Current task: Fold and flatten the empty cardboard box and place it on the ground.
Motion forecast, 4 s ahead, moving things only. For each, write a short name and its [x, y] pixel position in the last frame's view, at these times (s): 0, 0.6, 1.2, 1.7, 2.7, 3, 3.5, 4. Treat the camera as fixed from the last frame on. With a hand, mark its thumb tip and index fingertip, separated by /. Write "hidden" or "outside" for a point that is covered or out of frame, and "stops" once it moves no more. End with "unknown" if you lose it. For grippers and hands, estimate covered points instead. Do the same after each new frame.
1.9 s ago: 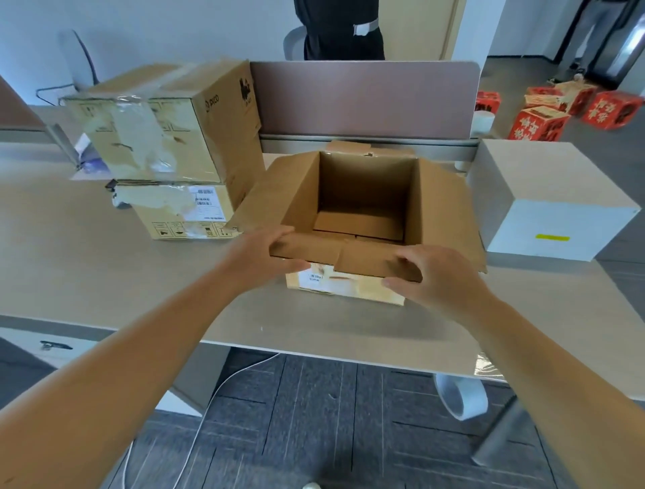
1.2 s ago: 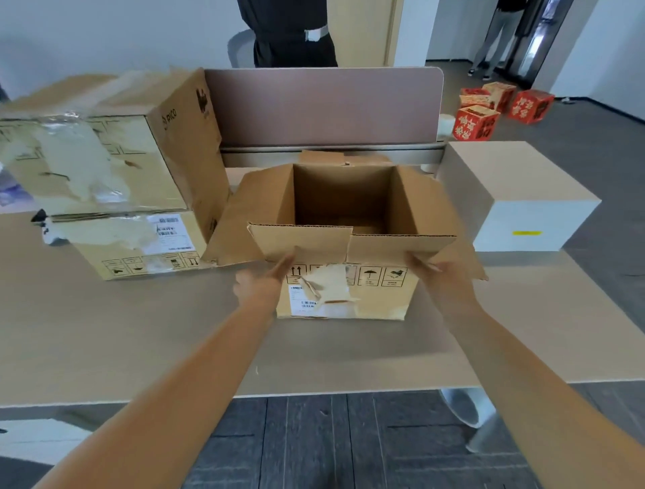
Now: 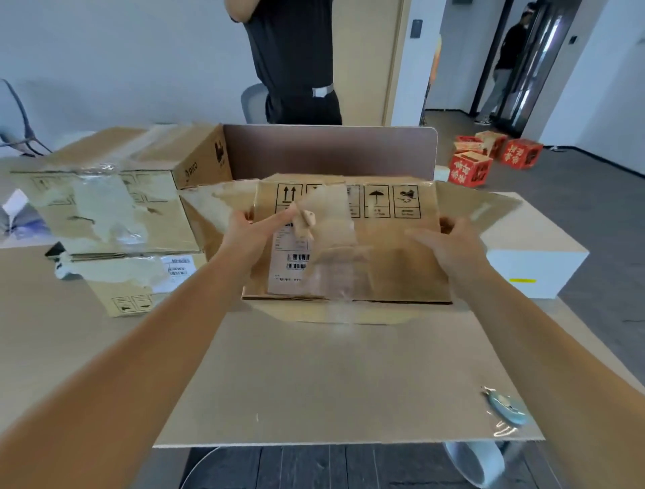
empty brown cardboard box: [348, 242] [346, 246] [340, 259] [327, 266] [335, 272] [335, 267] [345, 281] [345, 281]
small light blue box cutter: [506, 407] [506, 407] [506, 407] [506, 407] [506, 407] [506, 407] [500, 405] [518, 359]
left hand: [292, 203]/[263, 209] [279, 299]/[281, 250] [285, 239]/[269, 209] [283, 221]/[271, 217] [322, 247]/[309, 236] [402, 297]/[404, 270] [450, 409]/[458, 377] [472, 372]/[481, 335]
right hand: [405, 222]/[423, 215] [391, 311]/[398, 262] [387, 247]/[421, 221] [357, 234]/[391, 201] [371, 238]/[377, 228] [446, 284]/[450, 268] [495, 401]/[498, 383] [503, 362]/[515, 345]

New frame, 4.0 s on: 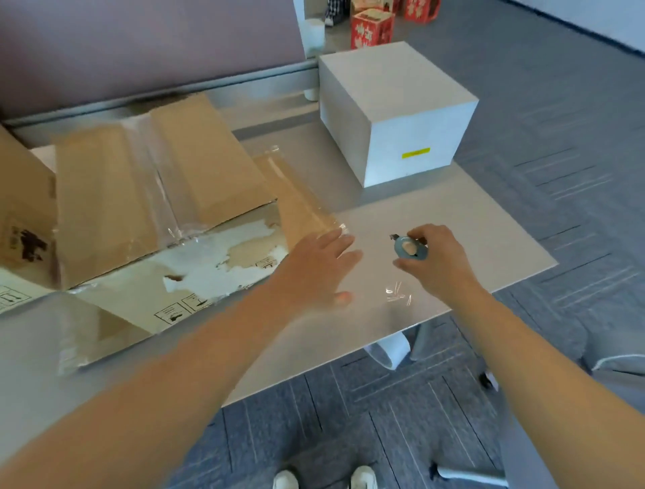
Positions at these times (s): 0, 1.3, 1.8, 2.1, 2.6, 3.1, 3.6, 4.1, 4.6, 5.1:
empty brown cardboard box: [176, 222] [178, 202] [166, 200] [168, 201] [179, 207] [178, 208] [178, 207] [204, 233] [215, 234] [199, 227]
small light blue box cutter: [409, 248] [342, 222] [305, 221] [306, 220] [316, 219] [311, 224] [294, 248] [363, 203] [233, 158] [156, 165]
left hand: [359, 283]/[367, 235] [302, 186]/[296, 158] [255, 207]/[282, 171] [257, 206]/[284, 174] [277, 207]/[292, 174] [277, 208]/[292, 177] [279, 205]/[292, 175] [313, 193]/[313, 163] [168, 175]/[159, 137] [143, 198]/[154, 149]
right hand: [393, 258]/[406, 234] [315, 221]/[335, 204] [303, 202]/[303, 197] [307, 200]/[304, 196] [317, 203]/[310, 197] [311, 207]/[300, 205] [290, 231]/[277, 227] [358, 184]/[363, 174] [219, 149]/[224, 139] [143, 162]/[140, 150]

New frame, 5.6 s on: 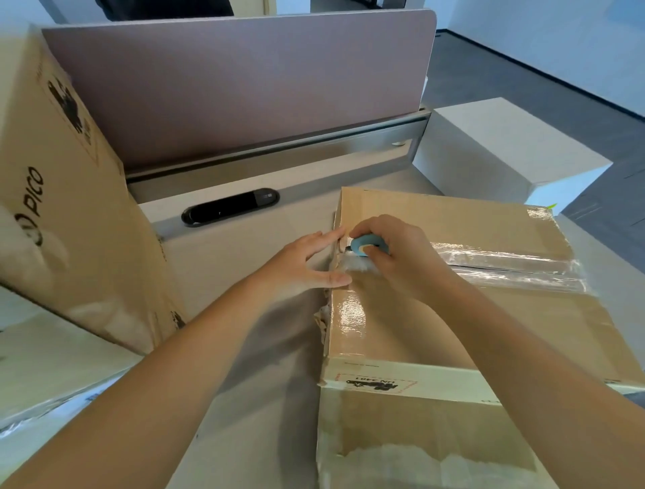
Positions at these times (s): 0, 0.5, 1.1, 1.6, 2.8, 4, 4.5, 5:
empty brown cardboard box: [464, 323] [463, 322] [463, 321] [459, 322] [443, 305] [451, 303] [464, 304] [446, 303]
small light blue box cutter: [367, 245] [353, 250] [386, 255] [410, 247] [506, 254] [572, 262] [598, 269] [561, 281]
left hand: [357, 280]/[348, 222] [351, 279]/[347, 223] [348, 279]/[347, 224] [396, 291]/[377, 223] [457, 278]/[425, 213] [541, 296]/[497, 228] [572, 300]/[498, 228] [462, 283]/[433, 211]
right hand: [369, 240]/[349, 229] [351, 246]/[336, 238] [390, 249]/[368, 241] [407, 246]/[391, 230] [521, 255]/[493, 240] [582, 256]/[556, 247] [594, 267]/[589, 258] [547, 266]/[563, 255]

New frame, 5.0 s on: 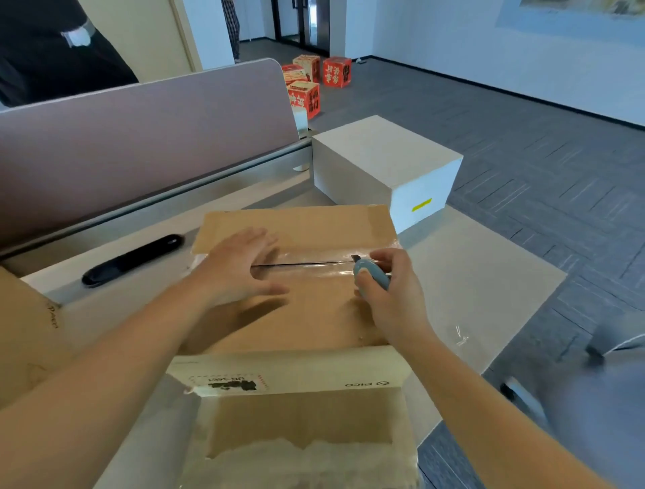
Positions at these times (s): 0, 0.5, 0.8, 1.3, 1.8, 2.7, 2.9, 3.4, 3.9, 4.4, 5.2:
empty brown cardboard box: [297, 313] [289, 306] [264, 310] [255, 311] [261, 298] [252, 310] [261, 310] stops
small light blue box cutter: [371, 273] [300, 271] [260, 303] [247, 286] [321, 288] [415, 274] [435, 299] [404, 314] [401, 311] [400, 310] [407, 310]
left hand: [295, 292]/[282, 231] [251, 293]/[223, 251] [248, 307]/[193, 283] [234, 315]/[197, 265] [280, 295]/[220, 276] [341, 283]/[289, 261] [345, 271]/[297, 253] [378, 320]/[368, 264] [368, 314]/[369, 264] stops
right hand: [359, 263]/[367, 250] [308, 255]/[316, 245] [268, 281]/[275, 268] [253, 272]/[257, 265] [308, 265]/[315, 250] [386, 255]/[397, 248] [412, 278]/[420, 269] [395, 293]/[392, 287] [397, 290]/[393, 284] [397, 292]/[394, 288] [394, 292]/[391, 290]

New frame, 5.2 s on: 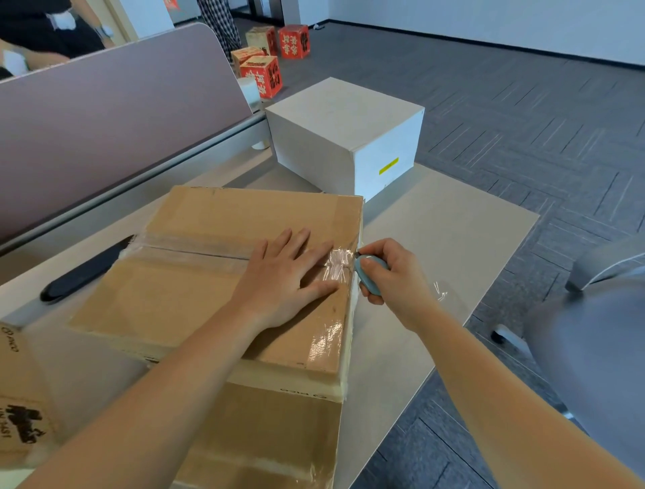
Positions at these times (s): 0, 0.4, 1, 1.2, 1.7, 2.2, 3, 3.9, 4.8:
empty brown cardboard box: [237, 300] [237, 300] [237, 300] [237, 298] [218, 292] [196, 300] [196, 300] [223, 294] [221, 279]
small light blue box cutter: [370, 273] [370, 281] [368, 296] [367, 307] [368, 298] [474, 238] [450, 291] stops
left hand: [337, 281]/[333, 234] [339, 279]/[333, 235] [337, 282]/[334, 236] [341, 281]/[333, 236] [294, 286]/[304, 230] [417, 243]/[400, 204] [413, 307]/[387, 274] [303, 296]/[227, 276] [169, 345]/[175, 250]
right hand: [362, 258]/[358, 256] [358, 264]/[353, 262] [356, 277]/[354, 278] [354, 286]/[353, 288] [362, 280]/[356, 276] [459, 228]/[453, 214] [433, 277]/[424, 261] [305, 265]/[275, 219] [284, 247]/[227, 209]

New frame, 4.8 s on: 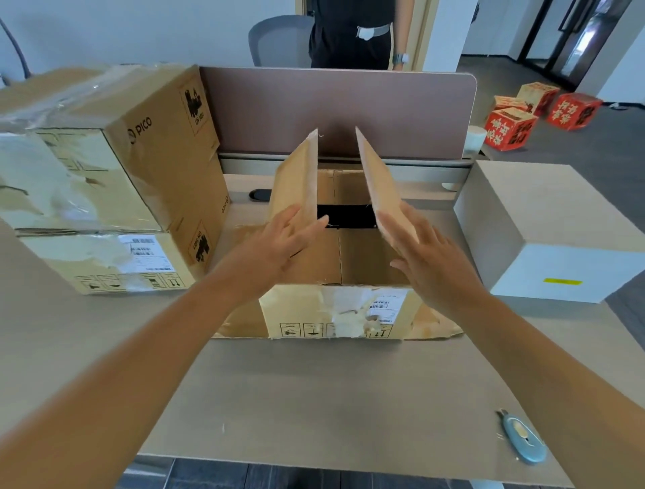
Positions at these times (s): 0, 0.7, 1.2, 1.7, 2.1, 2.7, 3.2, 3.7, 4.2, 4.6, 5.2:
empty brown cardboard box: [341, 257] [338, 248] [338, 252] [341, 244] [329, 255] [335, 270] [334, 265] [332, 262] [329, 241] [332, 245] [325, 257]
left hand: [286, 265]/[330, 216] [294, 278]/[223, 243] [305, 269]/[255, 236] [329, 240]/[306, 200] [305, 216]/[287, 193] [305, 374]/[289, 340] [313, 266]/[302, 241] [327, 226]/[319, 210] [323, 176]/[314, 149] [317, 181]/[305, 155] [314, 191]/[301, 164]
right hand: [396, 267]/[378, 213] [388, 269]/[433, 233] [361, 275]/[408, 258] [346, 231]/[370, 210] [359, 215]/[374, 201] [350, 365]/[364, 369] [355, 266]/[359, 252] [351, 222]/[361, 213] [360, 178]/[375, 142] [370, 179]/[385, 153] [367, 194]/[380, 172]

